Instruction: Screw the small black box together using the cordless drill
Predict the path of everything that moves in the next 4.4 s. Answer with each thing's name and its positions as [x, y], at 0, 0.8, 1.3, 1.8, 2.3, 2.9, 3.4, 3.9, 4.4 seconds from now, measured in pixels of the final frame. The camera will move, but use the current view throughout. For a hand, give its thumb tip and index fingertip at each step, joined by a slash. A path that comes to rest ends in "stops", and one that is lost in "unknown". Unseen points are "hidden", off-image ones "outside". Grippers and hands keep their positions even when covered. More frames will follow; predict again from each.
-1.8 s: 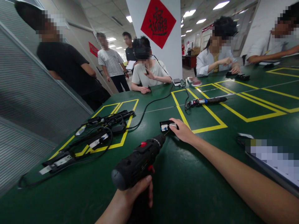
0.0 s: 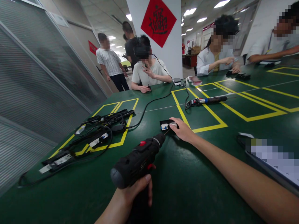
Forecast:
left hand: [149, 173]/[151, 164] [149, 173]/[153, 170] [148, 173]/[153, 170] [149, 173]/[154, 169] [149, 173]/[155, 172] [150, 172]/[154, 172] [149, 173]/[152, 185] [149, 173]/[154, 170] [149, 173]/[155, 171]

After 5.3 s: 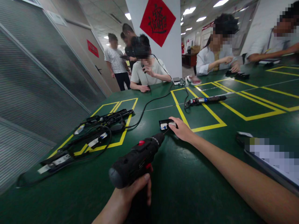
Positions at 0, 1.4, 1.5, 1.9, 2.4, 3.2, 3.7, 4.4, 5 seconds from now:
black and red cordless drill: [137, 160] [137, 160] [137, 159] [137, 160] [167, 188] [184, 198] [202, 191] stops
left hand: [148, 172]/[151, 169] [147, 172]/[151, 170] [147, 172]/[151, 171] [148, 172]/[153, 169] [159, 206]/[163, 179] outside/[174, 182] [196, 221]/[190, 163] [167, 133]/[168, 125] [89, 175]/[101, 164]

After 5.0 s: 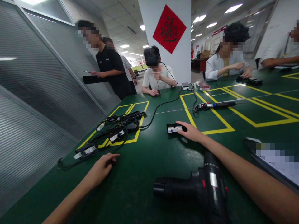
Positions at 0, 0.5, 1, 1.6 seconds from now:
left hand: [111, 164]/[120, 156] [116, 159]/[120, 154] [148, 137]/[148, 133] [172, 132]/[172, 126]

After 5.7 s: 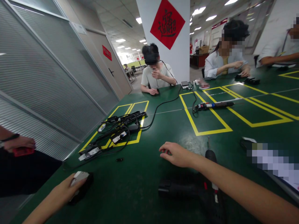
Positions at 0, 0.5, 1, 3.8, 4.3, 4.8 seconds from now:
small black box with white label: hidden [85, 179] [90, 179] [108, 170] [166, 136] [179, 132]
right hand: [162, 156]/[159, 152] [131, 166]/[133, 162] [119, 168]/[120, 168] [105, 173]/[113, 163] [168, 141]/[168, 129] [178, 137]/[181, 126]

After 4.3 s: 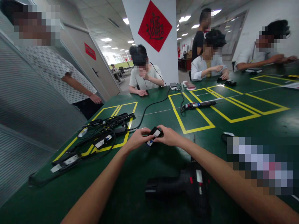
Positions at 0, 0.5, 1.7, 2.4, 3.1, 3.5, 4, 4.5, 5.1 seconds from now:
black and red cordless drill: [195, 182] [195, 182] [195, 182] [189, 180] [140, 158] [142, 168] [137, 168] [136, 160] [138, 160]
small black box with white label: [154, 136] [167, 131] [167, 131] [166, 131] [168, 131] [168, 131] [165, 130] [168, 130] [169, 129]
left hand: [153, 134]/[154, 132] [166, 130]/[167, 126] [192, 188]/[197, 174] [178, 198]/[182, 168] [149, 172]/[157, 184] [154, 181]/[162, 182] [148, 188]/[156, 168] [146, 173]/[154, 163] [146, 171]/[155, 165]
right hand: [155, 141]/[156, 129] [166, 136]/[169, 126] [167, 134]/[170, 126] [171, 130]/[171, 123] [176, 122]/[174, 123] [177, 123]/[176, 122] [169, 131]/[170, 124] [171, 130]/[174, 121] [171, 130]/[174, 123]

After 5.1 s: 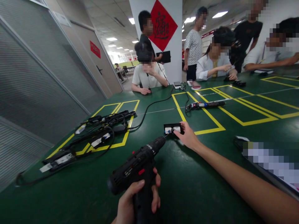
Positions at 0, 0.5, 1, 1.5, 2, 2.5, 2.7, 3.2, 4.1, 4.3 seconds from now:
left hand: [146, 179]/[157, 173] [145, 181]/[157, 168] [147, 179]/[155, 172] [146, 179]/[154, 173] [147, 179]/[155, 172] [147, 178]/[155, 172] [148, 177]/[155, 171] [148, 177]/[156, 171] [150, 175]/[158, 168] [149, 174]/[158, 167]

